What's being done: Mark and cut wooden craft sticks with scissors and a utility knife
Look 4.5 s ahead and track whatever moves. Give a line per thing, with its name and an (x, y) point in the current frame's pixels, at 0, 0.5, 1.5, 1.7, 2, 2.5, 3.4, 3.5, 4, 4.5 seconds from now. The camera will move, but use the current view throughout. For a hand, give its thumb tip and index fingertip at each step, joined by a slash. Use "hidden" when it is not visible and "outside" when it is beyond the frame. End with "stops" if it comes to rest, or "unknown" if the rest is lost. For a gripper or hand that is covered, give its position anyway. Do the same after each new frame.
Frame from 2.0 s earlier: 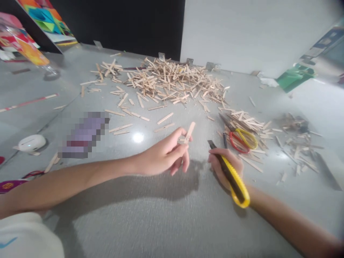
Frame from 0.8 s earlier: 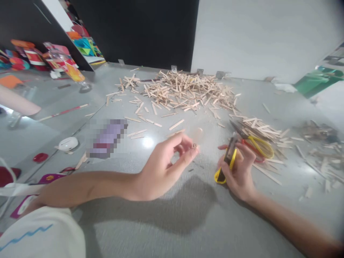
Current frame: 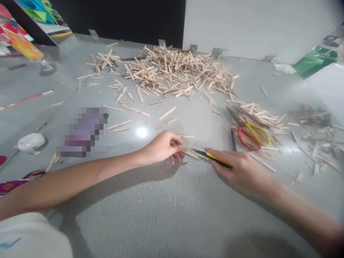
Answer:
marked wooden craft stick: (186, 151) (188, 154) (189, 153) (189, 153) (190, 157) (191, 158) (192, 156) stops
yellow and black utility knife: (215, 158) (212, 163) (210, 164) (211, 164) (214, 163) (209, 162) (210, 159) (209, 159) (206, 163) (209, 158)
black marker pen: (234, 140) (234, 140) (234, 140) (234, 140) (234, 140) (234, 140) (228, 142) (226, 141) (222, 141) (222, 141)
left hand: (188, 149)/(185, 154) (190, 150)/(186, 156) (192, 151)/(187, 157) (190, 151)/(187, 157) (193, 159)/(185, 166) (191, 159)/(184, 166) (188, 159)/(182, 167) (187, 159)/(182, 167) (188, 161)/(182, 167) (190, 158)/(184, 165)
right hand: (215, 161)/(204, 150) (213, 164)/(201, 156) (212, 167)/(201, 157) (214, 167)/(202, 157) (226, 170)/(208, 162) (217, 159)/(220, 164) (211, 159)/(216, 163) (211, 159)/(215, 163) (221, 159)/(217, 165) (213, 162)/(215, 165)

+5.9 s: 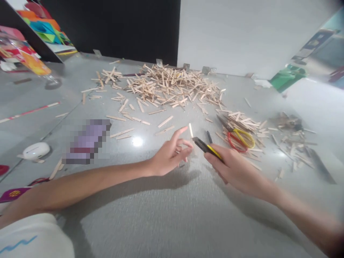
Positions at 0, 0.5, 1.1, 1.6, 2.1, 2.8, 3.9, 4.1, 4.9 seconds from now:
marked wooden craft stick: (192, 138) (184, 141) (186, 144) (184, 144) (183, 143) (186, 145) (189, 151) stops
yellow and black utility knife: (211, 151) (205, 163) (220, 156) (215, 156) (212, 156) (218, 162) (225, 165) (221, 162) (225, 154)
left hand: (194, 148)/(188, 128) (191, 152)/(189, 135) (189, 154)/(191, 138) (189, 154)/(188, 139) (188, 155)/(188, 137) (188, 159)/(190, 137) (196, 159)/(197, 150) (197, 163)/(191, 157) (196, 162)/(190, 155)
right hand: (204, 153)/(214, 165) (198, 169)/(203, 175) (208, 157)/(219, 172) (201, 161)/(214, 170) (200, 158)/(210, 166) (201, 163)/(214, 173) (210, 165)/(224, 175) (212, 165)/(222, 172) (213, 162)/(222, 168)

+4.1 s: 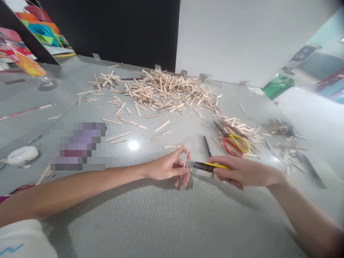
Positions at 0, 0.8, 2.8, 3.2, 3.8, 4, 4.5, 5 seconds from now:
marked wooden craft stick: (185, 159) (186, 158) (196, 159) (195, 158) (200, 140) (201, 142) (210, 167) (209, 169)
yellow and black utility knife: (215, 169) (218, 162) (209, 162) stops
scissors with red and yellow handles: (231, 140) (231, 140) hidden hidden (225, 179) (220, 177) (215, 190) (215, 193)
left hand: (192, 169)/(187, 162) (192, 167)/(186, 160) (197, 166)/(187, 184) (190, 164)/(184, 184) (193, 143)/(185, 168) (194, 145)/(189, 170) (202, 169)/(198, 189) (204, 171)/(201, 193)

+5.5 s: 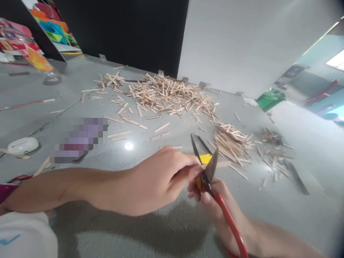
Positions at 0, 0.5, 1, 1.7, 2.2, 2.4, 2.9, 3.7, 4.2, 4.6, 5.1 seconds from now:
marked wooden craft stick: (205, 167) (205, 166) (207, 167) (203, 141) (208, 166) (207, 165) (206, 167) (207, 167) (206, 167) (206, 167) (204, 146)
left hand: (201, 168)/(193, 190) (201, 168)/(192, 190) (207, 169)/(196, 191) (200, 142)/(192, 167) (210, 167)/(201, 194) (209, 167)/(202, 192) (206, 171)/(201, 194) (210, 181)/(200, 198) (208, 173)/(199, 195) (207, 169)/(194, 195) (202, 149)/(192, 173)
right hand: (204, 192)/(197, 197) (199, 191)/(197, 203) (203, 200)/(193, 193) (205, 217)/(189, 193) (216, 216)/(189, 183) (216, 218)/(190, 186) (215, 228)/(189, 187) (209, 200)/(195, 200) (201, 191)/(195, 201) (201, 192)/(196, 204) (206, 200)/(185, 190)

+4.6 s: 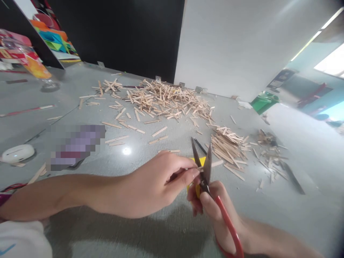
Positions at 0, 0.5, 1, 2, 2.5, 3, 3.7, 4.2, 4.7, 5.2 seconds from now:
marked wooden craft stick: (202, 168) (200, 148) (198, 167) (196, 172) (190, 152) (194, 150) (193, 152) (190, 151) (188, 149) (194, 146)
scissors with red and yellow handles: (206, 188) (205, 185) (229, 164) (219, 173) (220, 171) (212, 189) (212, 188) (212, 188) (210, 187) (216, 188)
left hand: (203, 170)/(191, 196) (198, 151)/(189, 175) (190, 168)/(180, 182) (188, 175)/(188, 183) (191, 162)/(189, 168) (195, 160)/(188, 158) (198, 160)/(188, 163) (193, 162)/(186, 178) (184, 156)/(175, 175) (205, 157)/(190, 176)
right hand: (198, 194)/(194, 207) (204, 201)/(183, 193) (206, 162)/(208, 183) (199, 170)/(205, 190) (210, 177)/(201, 183) (200, 194)/(212, 207) (203, 190)/(225, 206) (203, 190)/(225, 203) (200, 190)/(223, 206) (212, 207)/(217, 202)

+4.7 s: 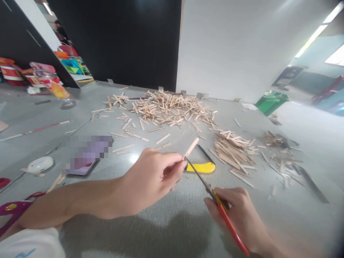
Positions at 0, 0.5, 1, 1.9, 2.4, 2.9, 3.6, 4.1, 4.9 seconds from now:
marked wooden craft stick: (187, 156) (190, 153) (190, 154) (184, 156) (178, 139) (177, 140) (179, 146) (203, 176) (209, 190)
scissors with red and yellow handles: (213, 194) (219, 196) (220, 195) (224, 196) (220, 197) (216, 197) (215, 192) (214, 199) (215, 207)
left hand: (183, 163)/(175, 182) (200, 163)/(188, 183) (197, 163)/(186, 184) (179, 161)/(168, 176) (184, 146)/(184, 153) (182, 146)/(182, 147) (189, 157)/(172, 161) (211, 185)/(201, 202) (219, 215)/(200, 219)
right hand: (203, 197)/(227, 214) (214, 215)/(222, 211) (211, 198)/(237, 213) (218, 202)/(240, 229) unknown

